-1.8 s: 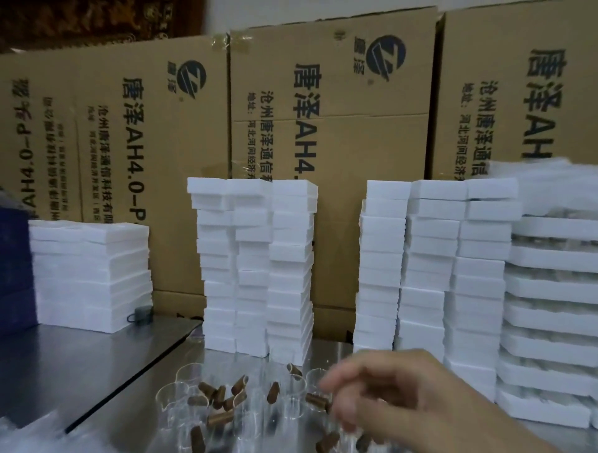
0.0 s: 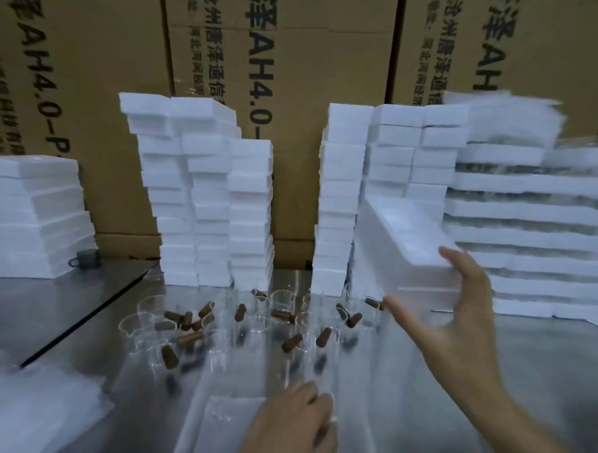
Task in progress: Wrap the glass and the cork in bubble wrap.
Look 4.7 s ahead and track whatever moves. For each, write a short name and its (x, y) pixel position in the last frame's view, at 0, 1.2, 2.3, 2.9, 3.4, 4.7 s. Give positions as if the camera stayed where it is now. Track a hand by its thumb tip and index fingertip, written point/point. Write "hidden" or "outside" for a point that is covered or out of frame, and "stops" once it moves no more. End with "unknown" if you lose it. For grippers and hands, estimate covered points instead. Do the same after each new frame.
glass cup with wooden handle: (306, 333) (306, 333) (340, 359) (361, 366) (382, 346) (380, 332)
bubble wrap sheet: hidden (266, 438) (275, 445) outside stops

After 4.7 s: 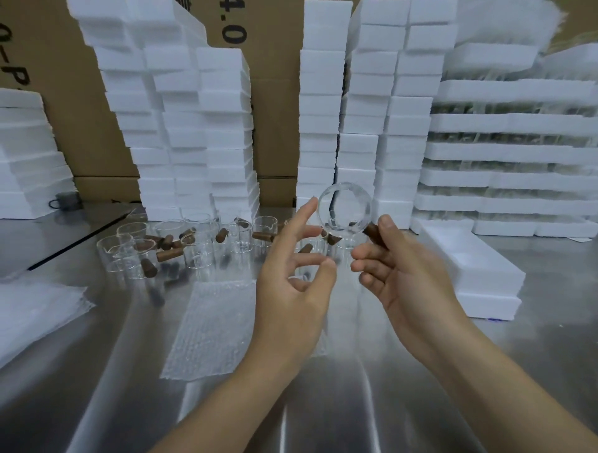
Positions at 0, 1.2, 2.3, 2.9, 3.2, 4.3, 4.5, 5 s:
glass cup with wooden handle: (345, 210) (332, 235) (334, 249) (334, 246) (322, 251) (328, 267) (336, 271) (332, 259)
bubble wrap sheet: (234, 329) (234, 329) (234, 329) (234, 329) (234, 329) (296, 301) (318, 298) (344, 292)
left hand: (330, 258)/(315, 198) (316, 245)/(333, 247) (313, 247)/(345, 267) (321, 242)/(332, 255) (297, 228)/(320, 254) (293, 250)/(292, 269) (320, 259)/(323, 266) (318, 240)/(321, 220)
right hand: (384, 218)/(361, 228) (333, 267)/(353, 216) (333, 270)/(353, 222) (330, 273)/(352, 224) (330, 280)/(321, 283) (338, 282)/(335, 299) (335, 283)/(335, 301) (355, 289)/(349, 285)

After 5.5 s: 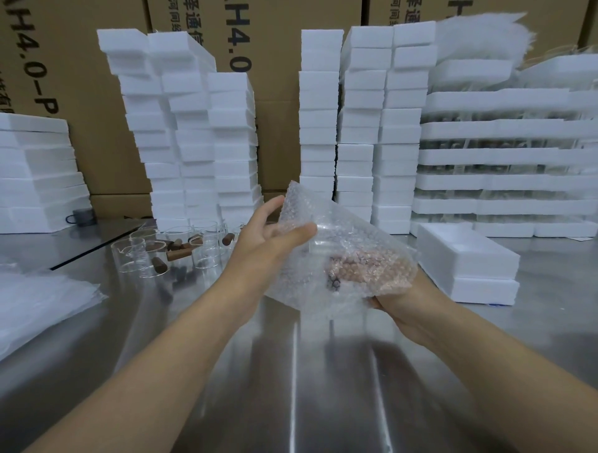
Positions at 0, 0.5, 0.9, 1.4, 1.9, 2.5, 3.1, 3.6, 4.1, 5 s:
glass cup with wooden handle: (325, 245) (320, 251) (324, 252) (320, 249) (316, 248) (290, 246) (297, 247) (306, 251) (301, 249) (310, 259)
bubble wrap sheet: (335, 252) (344, 261) (348, 263) (345, 260) (344, 257) (306, 244) (325, 242) (316, 250) (318, 249) (330, 251)
left hand: (316, 224)/(289, 193) (349, 256)/(313, 212) (334, 247)/(332, 228) (332, 226)/(316, 223) (328, 226)/(320, 232) (280, 214)/(283, 230) (298, 218)/(293, 234) (315, 227)/(312, 234) (298, 216)/(304, 235) (314, 230)/(321, 243)
right hand: (346, 274)/(344, 265) (338, 266)/(318, 256) (348, 294)/(344, 285) (348, 280)/(340, 267) (337, 286)/(345, 273) (306, 319)/(295, 273) (384, 240)/(373, 238) (327, 243)/(353, 288) (331, 243)/(348, 235) (318, 279)/(325, 241)

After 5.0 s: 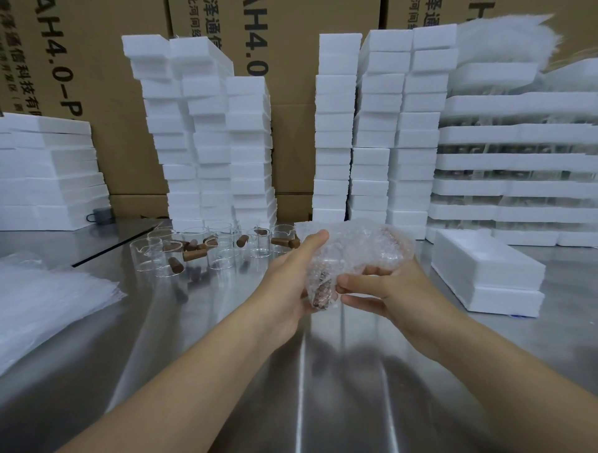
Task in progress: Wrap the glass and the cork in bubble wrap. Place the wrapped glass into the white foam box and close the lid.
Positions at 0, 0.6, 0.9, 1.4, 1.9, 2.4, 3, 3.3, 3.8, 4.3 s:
white foam box base: (490, 259) (490, 259) (490, 259) (490, 259) (490, 259) (490, 259) (490, 259) (490, 259) (490, 259) (504, 256)
glass cup with wooden handle: (327, 263) (328, 271) (333, 276) (323, 276) (330, 275) (332, 278) (327, 273) (322, 266) (338, 262) (315, 250)
bubble wrap sheet: (349, 257) (352, 257) (350, 265) (329, 276) (340, 274) (334, 281) (328, 279) (323, 271) (341, 263) (318, 251)
left hand: (331, 234)/(338, 248) (325, 242)/(327, 228) (330, 249)/(343, 247) (320, 245)/(330, 244) (326, 247)/(339, 250) (326, 255)/(353, 268) (321, 245)/(348, 259) (315, 239)/(335, 251) (351, 239)/(341, 250) (309, 227)/(308, 247)
right hand: (335, 284)/(342, 246) (341, 277)/(383, 205) (345, 285)/(357, 222) (336, 260)/(330, 269) (344, 273)/(362, 246) (345, 268)/(342, 258) (336, 281)/(316, 264) (335, 285)/(323, 271) (367, 254)/(366, 236) (438, 261)/(453, 250)

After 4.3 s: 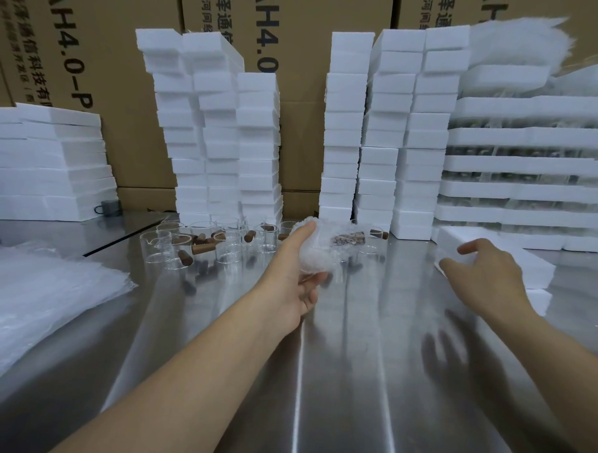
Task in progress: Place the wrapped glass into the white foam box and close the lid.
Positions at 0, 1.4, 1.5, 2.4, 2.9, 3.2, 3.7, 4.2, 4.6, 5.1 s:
white foam box base: (512, 257) (353, 297) (353, 298) (351, 297) (350, 302) (360, 301) stops
glass cup with wooden handle: (325, 247) (335, 266) (336, 269) (340, 271) (337, 275) stops
bubble wrap sheet: (328, 248) (340, 264) (340, 266) (343, 269) stops
left hand: (319, 223)/(317, 243) (344, 270)/(329, 241) (340, 278)/(328, 238) (327, 255)/(319, 260) (314, 255)/(321, 259) (323, 254)/(325, 251) (325, 257)/(325, 250) (325, 256)/(327, 252) stops
right hand: (445, 260)/(460, 251) (370, 291)/(372, 298) (370, 290)/(372, 298) (369, 280)/(367, 260) (369, 281)/(371, 280) (370, 279)/(372, 274) (374, 273)/(373, 281) (366, 274)/(362, 285) (372, 270)/(371, 283) (362, 270)/(366, 281)

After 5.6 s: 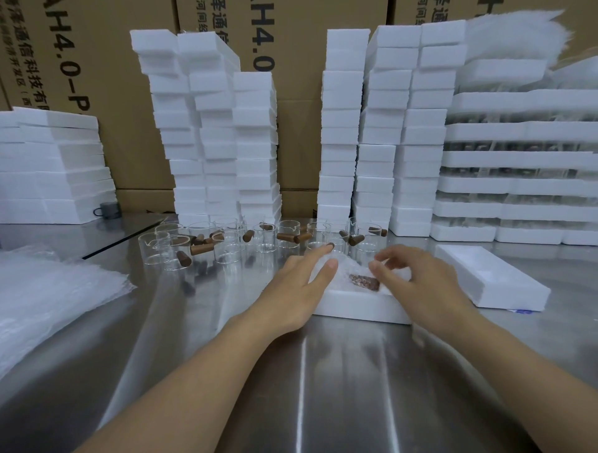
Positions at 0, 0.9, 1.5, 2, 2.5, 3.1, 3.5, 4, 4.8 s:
white foam box lid: (492, 277) (431, 231) (341, 203) (358, 205) (359, 247) (360, 261) (363, 263) (362, 268) (363, 268)
left hand: (332, 256)/(333, 241) (345, 264)/(336, 241) (291, 210)/(300, 215) (275, 208)/(310, 208) (301, 231)/(299, 238) (313, 239)/(309, 234) (315, 242)/(310, 235) (313, 249)/(317, 231) (306, 245)/(308, 230)
right hand: (373, 259)/(375, 261) (444, 251)/(446, 228) (384, 240)/(401, 205) (436, 217)/(421, 209) (420, 223)/(427, 260) (417, 246)/(405, 247) (419, 246)/(406, 244) (418, 253)/(400, 245) (407, 254)/(399, 245)

